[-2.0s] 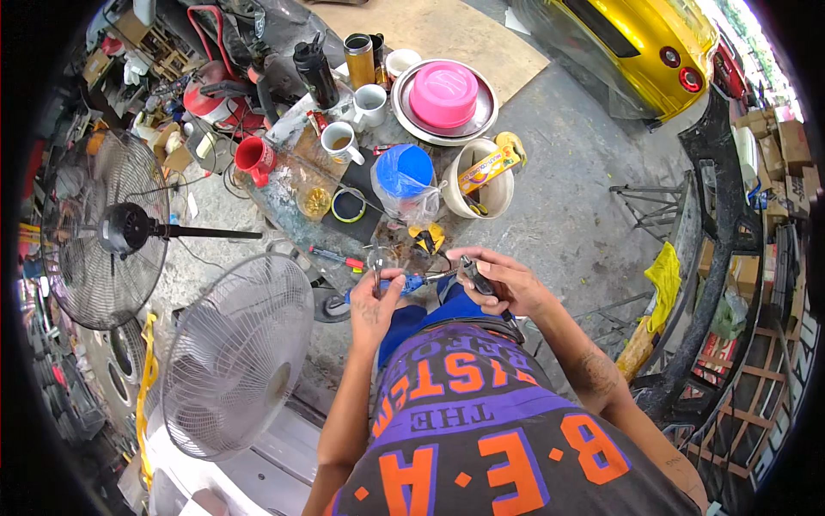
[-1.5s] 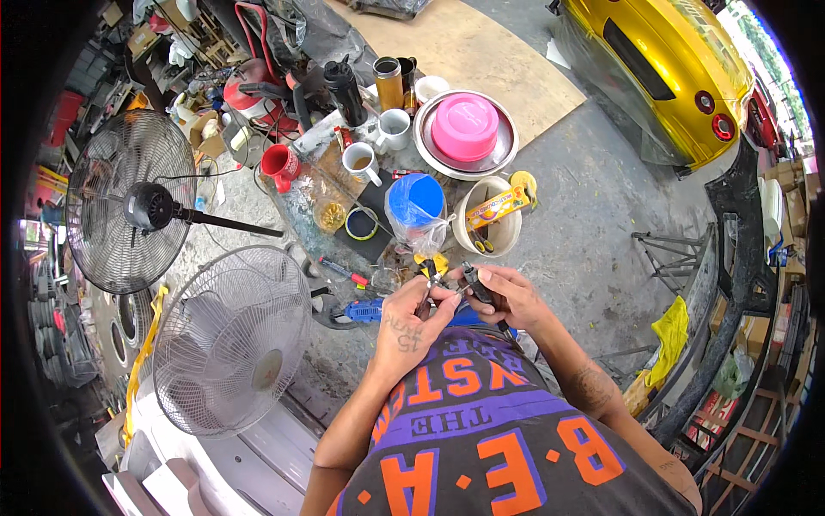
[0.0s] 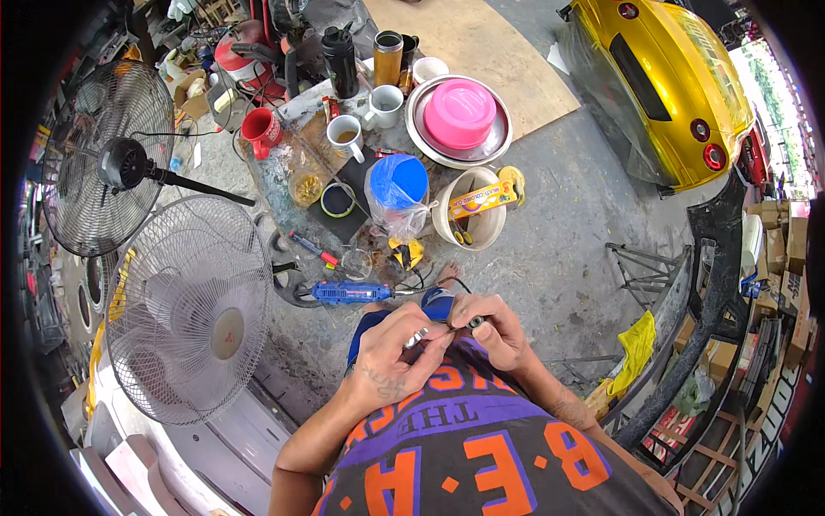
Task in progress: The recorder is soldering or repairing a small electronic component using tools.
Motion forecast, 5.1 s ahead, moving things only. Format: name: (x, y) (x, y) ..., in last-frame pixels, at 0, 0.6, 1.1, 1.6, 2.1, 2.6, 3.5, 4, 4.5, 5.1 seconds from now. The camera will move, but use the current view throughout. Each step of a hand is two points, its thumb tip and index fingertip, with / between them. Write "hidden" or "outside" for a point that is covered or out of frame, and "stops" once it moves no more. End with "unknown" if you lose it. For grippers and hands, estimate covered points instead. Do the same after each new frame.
black rotary tool flex-shaft handpiece: (476, 324) (481, 345) (465, 288) (470, 278) (474, 272) (466, 280) (473, 275) (476, 269) (476, 268) (470, 274)
small silver wrench: (415, 339) (422, 353) (428, 301) (436, 281) (464, 299) (426, 287) (439, 267) (453, 264) (459, 268) (458, 271)
thin metal locking pin: hidden hidden (452, 293) hidden hidden hidden (465, 270) hidden hidden hidden
left hand: (443, 336)/(439, 333) (445, 355)/(447, 346) (448, 303)/(430, 306) (456, 290)/(442, 290) (463, 299)/(452, 295) (454, 293)/(445, 290) (459, 280)/(451, 276) (462, 276)/(451, 273) (468, 277)/(449, 283) (461, 287)/(446, 289)
right hand: (474, 330)/(454, 318) (478, 360)/(468, 340) (481, 276)/(458, 271) (490, 265)/(470, 262) (483, 263)/(474, 259) (484, 264)/(470, 261) (494, 243)/(475, 239) (493, 241)/(472, 238) (489, 245)/(471, 244) (482, 255)/(465, 255)

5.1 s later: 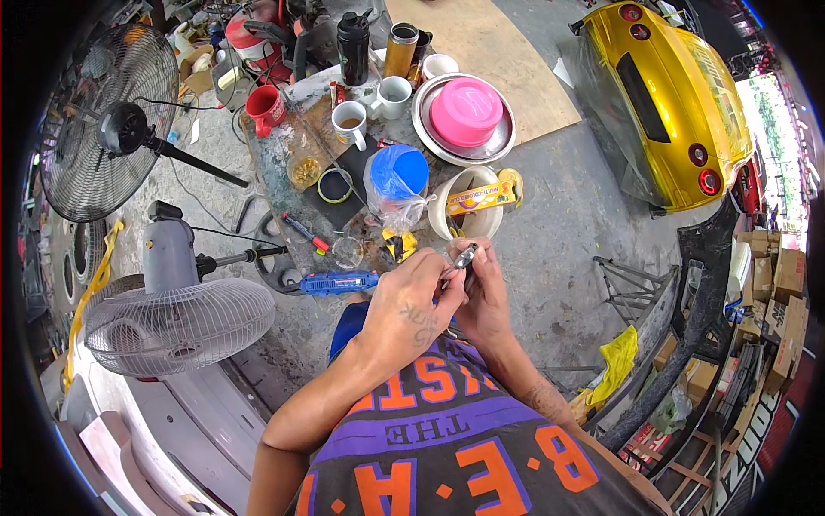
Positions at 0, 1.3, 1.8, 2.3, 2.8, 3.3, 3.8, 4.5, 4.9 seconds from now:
black rotary tool flex-shaft handpiece: (468, 268) (470, 269) (473, 272) (476, 271) (478, 271) (478, 270) (478, 266) (487, 274) (486, 285)
small silver wrench: (458, 263) (426, 256) (420, 255) (423, 256) (433, 254) (444, 245) (447, 246) (404, 253) (397, 265)
thin metal locking pin: hidden (456, 249) (464, 254) (463, 252) (470, 253) (479, 252) (470, 251) (458, 249) (453, 265)
left hand: (459, 279)/(444, 280) (448, 262)/(441, 257) (454, 258)/(444, 252) (454, 259)/(447, 253) (461, 261)/(456, 256) (469, 254)/(461, 251) (469, 257)/(456, 256) (442, 251)/(435, 253) (435, 266)/(430, 268)
right hand: (482, 250)/(464, 249) (495, 231)/(475, 227) (499, 236)/(482, 232) (504, 236)/(487, 228) (506, 237)/(490, 228) (500, 239)/(488, 230) (494, 247)/(492, 240) (511, 230)/(495, 233) (495, 244)/(487, 249)

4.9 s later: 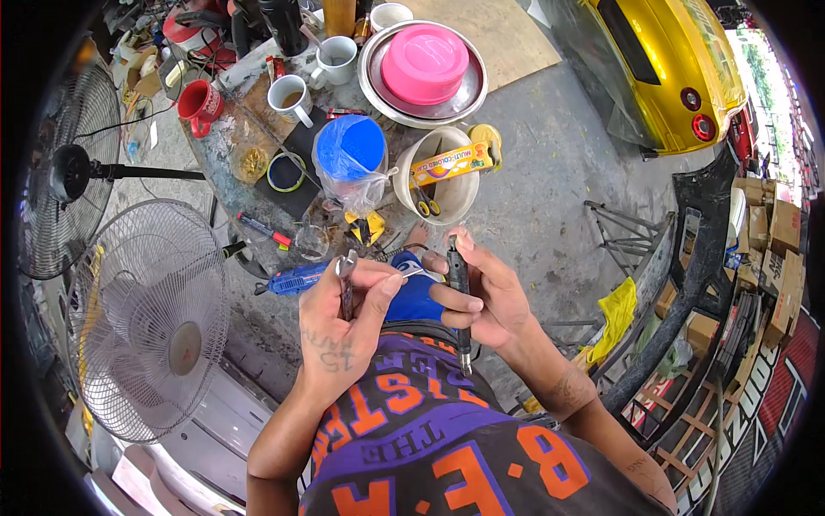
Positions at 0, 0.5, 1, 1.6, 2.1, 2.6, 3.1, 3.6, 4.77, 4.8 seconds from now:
black rotary tool flex-shaft handpiece: (459, 289) (459, 288) (470, 285) (481, 276) (495, 265) (503, 263) (490, 273) (498, 275) stops
small silver wrench: (346, 284) (361, 279) (393, 277) (399, 265) (423, 237) (438, 221) (457, 212) (442, 221) (436, 218) (436, 219)
thin metal locking pin: (414, 273) (429, 268) (452, 267) (455, 259) (467, 242) (477, 232) (485, 234) (474, 247) (465, 242) (465, 241)
left hand: (391, 279)/(387, 280) (407, 280)/(401, 281) (434, 275)/(429, 275) (439, 263)/(435, 265) (455, 242)/(451, 250) (465, 220)/(462, 228) (484, 229)/(473, 231) (472, 244)/(462, 244) (460, 236)/(452, 231) (460, 236)/(452, 232)
right hand: (467, 238)/(457, 243) (467, 247)/(456, 242) (477, 243)/(465, 241) (493, 235)/(468, 239) (506, 228)/(486, 226) (515, 226)/(494, 228) (492, 242)/(476, 256) (497, 244)/(482, 269) (500, 247)/(479, 249) (500, 247)/(479, 248)

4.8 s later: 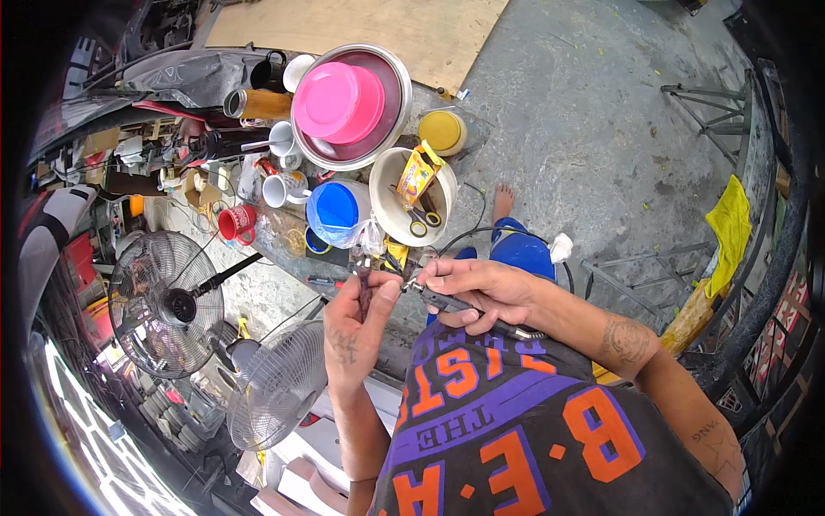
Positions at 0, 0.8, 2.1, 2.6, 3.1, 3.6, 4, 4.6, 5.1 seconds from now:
black rotary tool flex-shaft handpiece: (454, 304) (455, 301) (459, 287) (415, 293) (426, 347) (431, 349) (422, 339) (409, 348) (409, 353)
small silver wrench: (362, 284) (353, 301) (433, 288) (388, 330) (373, 375) (397, 370) (391, 357) (388, 357) (367, 373)
thin metal locking pin: (406, 285) (403, 293) hidden hidden (437, 378) (438, 370) (428, 359) (415, 367) (420, 371)
left hand: (392, 287)/(392, 281) (385, 293)/(393, 286) (424, 291)/(421, 271) (418, 333)/(401, 309) (392, 380)/(379, 367) (398, 377)/(388, 367) (393, 365)/(387, 355) (391, 365)/(385, 356) (376, 379)/(368, 368)
right hand: (439, 281)/(426, 284) (436, 273)/(431, 278) (437, 260)/(434, 255) (420, 305)/(425, 306) (435, 370)/(407, 352) (432, 364)/(425, 352) (418, 354)/(419, 346) (406, 360)/(410, 356) (409, 366)/(404, 358)

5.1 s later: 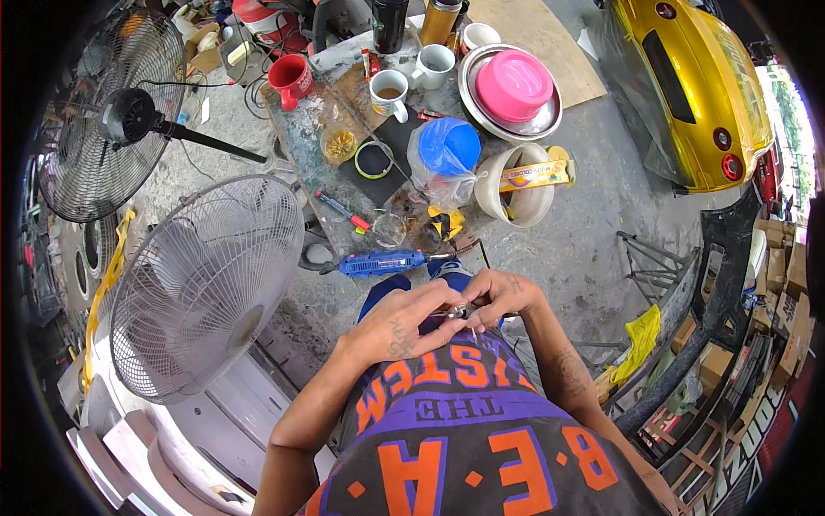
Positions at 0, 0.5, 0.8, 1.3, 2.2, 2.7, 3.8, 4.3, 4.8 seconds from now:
black rotary tool flex-shaft handpiece: (469, 312) (512, 320) (511, 319) (510, 316) (509, 334) (507, 333) (535, 309) (502, 336) (493, 342)
small silver wrench: (449, 313) (482, 338) (484, 323) (491, 323) (491, 329) (499, 323) (395, 219) (448, 299) (446, 306)
thin metal locking pin: (474, 335) (513, 351) (516, 348) hidden hidden hidden hidden (512, 359) (500, 367)
small grey grinding wheel bit: hidden hidden hidden hidden hidden hidden (415, 220) (481, 340) (476, 346)
left hand: (462, 322)/(456, 307) (496, 350)/(515, 330) (499, 332)/(504, 312) (502, 337)/(495, 316) (515, 349)/(528, 320) (518, 350)/(528, 315) (425, 241)/(419, 236) (482, 337)/(483, 329) (476, 345)/(478, 336)
right hand: (468, 325)/(451, 319) (504, 341)/(487, 338) (508, 337)/(494, 333) (506, 339)/(488, 336) (515, 344)/(495, 340) (513, 344)/(493, 339) (540, 328)/(508, 312) (505, 354)/(485, 349) (493, 359)/(469, 353)

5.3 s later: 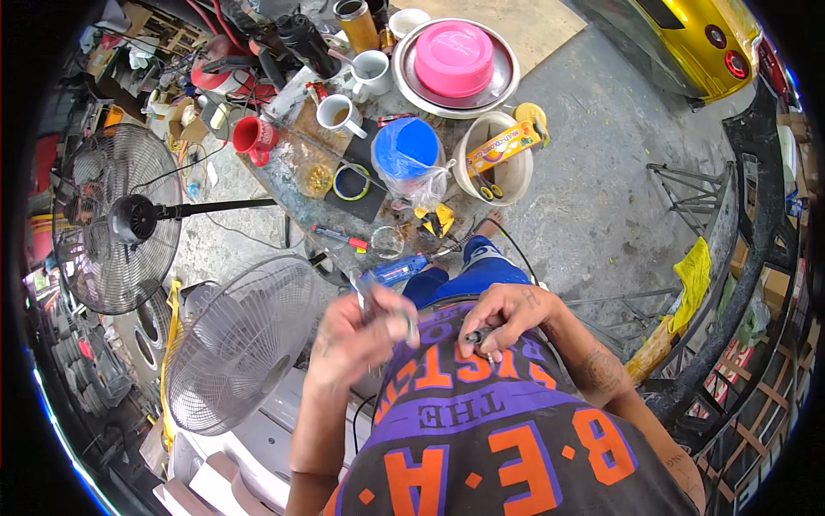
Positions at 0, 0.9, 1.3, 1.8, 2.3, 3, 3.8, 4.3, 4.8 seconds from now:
black rotary tool flex-shaft handpiece: (481, 337) (476, 322) (457, 316) (463, 311) (462, 316) (467, 321) (484, 310) (479, 313) (486, 306)
small silver wrench: (365, 297) (453, 332) (436, 315) (435, 306) (439, 310) (442, 315) (432, 302) (435, 300) (383, 285)
thin metal locking pin: (491, 361) (485, 341) (460, 341) (465, 339) (468, 343) (472, 348) hidden hidden (488, 338)
left hand: (408, 318)/(414, 314) (465, 332)/(467, 312) (445, 330)/(434, 323) (447, 315)/(433, 317) (457, 319)/(447, 325) (451, 311)/(450, 327) (449, 300)/(437, 317) (446, 302)/(437, 318) (411, 280)/(416, 286)
right hand: (484, 350)/(461, 349) (478, 329)/(464, 335) (454, 334)/(446, 341) (458, 328)/(455, 335) (461, 332)/(455, 338) (464, 339)/(456, 344) (461, 319)/(450, 328) (464, 322)/(454, 333) (483, 324)/(464, 324)

